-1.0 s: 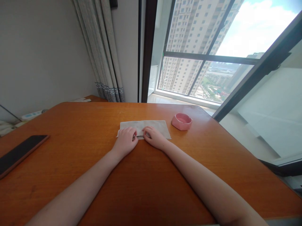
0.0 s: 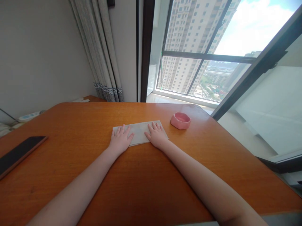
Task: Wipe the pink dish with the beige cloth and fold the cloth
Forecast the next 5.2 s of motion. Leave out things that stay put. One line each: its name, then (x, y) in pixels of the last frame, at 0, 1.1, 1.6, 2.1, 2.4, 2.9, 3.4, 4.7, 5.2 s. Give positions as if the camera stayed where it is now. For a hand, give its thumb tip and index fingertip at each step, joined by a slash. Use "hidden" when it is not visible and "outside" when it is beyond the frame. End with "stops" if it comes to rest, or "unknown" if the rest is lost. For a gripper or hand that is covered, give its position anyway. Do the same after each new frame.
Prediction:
beige cloth: (139, 133) (139, 132) (137, 132) (137, 132) (137, 132) (138, 132) (136, 133) (133, 132) (132, 139)
left hand: (133, 134)/(129, 127) (129, 133)/(122, 121) (122, 127)/(117, 121) (121, 131)/(117, 129) (120, 130)/(119, 127) (117, 132)/(119, 128) (120, 134)/(115, 129) (142, 139)/(146, 134) (131, 129)/(133, 129)

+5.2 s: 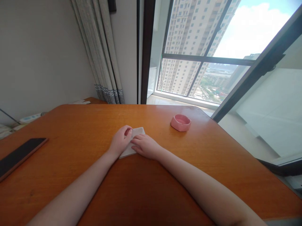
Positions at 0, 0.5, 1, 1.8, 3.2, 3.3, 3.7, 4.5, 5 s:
beige cloth: (132, 141) (168, 157) (200, 156) (207, 152) stops
pink faceted dish: (181, 122) (181, 122) (181, 122) (181, 122) (180, 121) (180, 121) (171, 122) (118, 121) (94, 124)
left hand: (131, 131)/(133, 131) (133, 134)/(136, 134) (139, 138)/(141, 136) (141, 149)/(146, 148) (143, 148)/(146, 147) (143, 148)/(146, 148) (141, 144)/(145, 140) (125, 131)/(120, 127) (106, 129)/(99, 126)
right hand: (133, 147)/(130, 142) (168, 161)/(175, 158) (190, 142)/(198, 147) (142, 145)/(135, 140) (173, 127)/(177, 124) (174, 128)/(177, 125) (167, 127)/(171, 128) (154, 135)/(151, 123) (167, 133)/(166, 129)

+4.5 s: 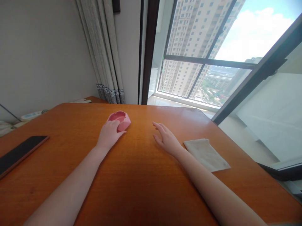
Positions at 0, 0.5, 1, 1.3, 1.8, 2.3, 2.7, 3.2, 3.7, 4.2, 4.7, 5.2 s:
beige cloth: (207, 154) (207, 154) (200, 158) (171, 153) (142, 148) (104, 152) (67, 156) (72, 157) stops
pink faceted dish: (119, 121) (95, 123) (97, 123) (97, 125) (97, 125) (97, 125) (97, 125) (97, 125) (97, 125) (97, 125) (97, 125) (104, 122)
left hand: (126, 131)/(121, 126) (107, 129)/(100, 125) (108, 127)/(102, 125) (145, 140)/(147, 135) (151, 155)/(148, 157) unknown
right hand: (155, 136)/(152, 123) (168, 135)/(167, 131) (191, 146)/(187, 144) (162, 138)/(161, 138) (163, 131)/(161, 128) (159, 132)/(156, 130) (158, 130)/(157, 128) (155, 129)/(152, 127) (150, 133)/(148, 132) (150, 133)/(149, 135) (151, 128)/(151, 133) (150, 128)/(151, 133)

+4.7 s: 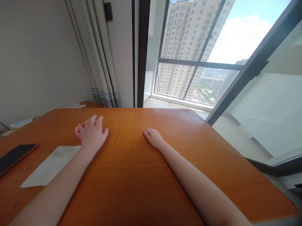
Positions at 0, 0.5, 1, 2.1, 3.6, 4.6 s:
beige cloth: (53, 165) (53, 165) (53, 165) (92, 159) (133, 135) (139, 128)
pink faceted dish: (84, 131) (96, 128) (132, 138) (132, 138) (128, 140) (132, 128)
left hand: (109, 128)/(104, 118) (105, 131)/(101, 130) (135, 149)/(131, 149) (91, 151)/(87, 150) (125, 133)/(127, 130) (132, 134)/(128, 123)
right hand: (144, 131)/(145, 136) (143, 131)/(145, 136) (144, 130)/(145, 136) (146, 129)/(145, 131) (132, 147)/(130, 137) (138, 136)/(138, 137)

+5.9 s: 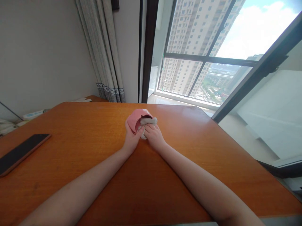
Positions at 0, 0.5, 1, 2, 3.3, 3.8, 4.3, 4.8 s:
right hand: (142, 131)/(141, 131) (143, 132)/(143, 133) (145, 132)/(145, 133) (145, 134)/(146, 135) (143, 132)/(145, 135) (145, 132)/(146, 135) (145, 132)/(145, 133) (143, 137)/(143, 135)

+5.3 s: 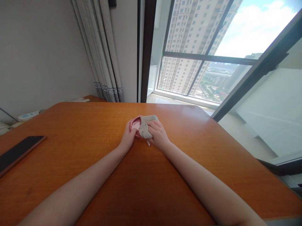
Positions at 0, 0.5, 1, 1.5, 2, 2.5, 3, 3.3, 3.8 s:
beige cloth: (147, 126) (141, 129) (142, 129) (142, 128) (145, 129) (143, 130) (142, 130) (146, 130) (142, 130)
right hand: (145, 134)/(142, 129) (140, 140)/(136, 133) (142, 138)/(138, 134) (141, 139)/(137, 131) (143, 137)/(143, 136) (140, 139)/(140, 135) (139, 139)/(139, 136) (141, 141)/(142, 136) (138, 140)/(138, 135)

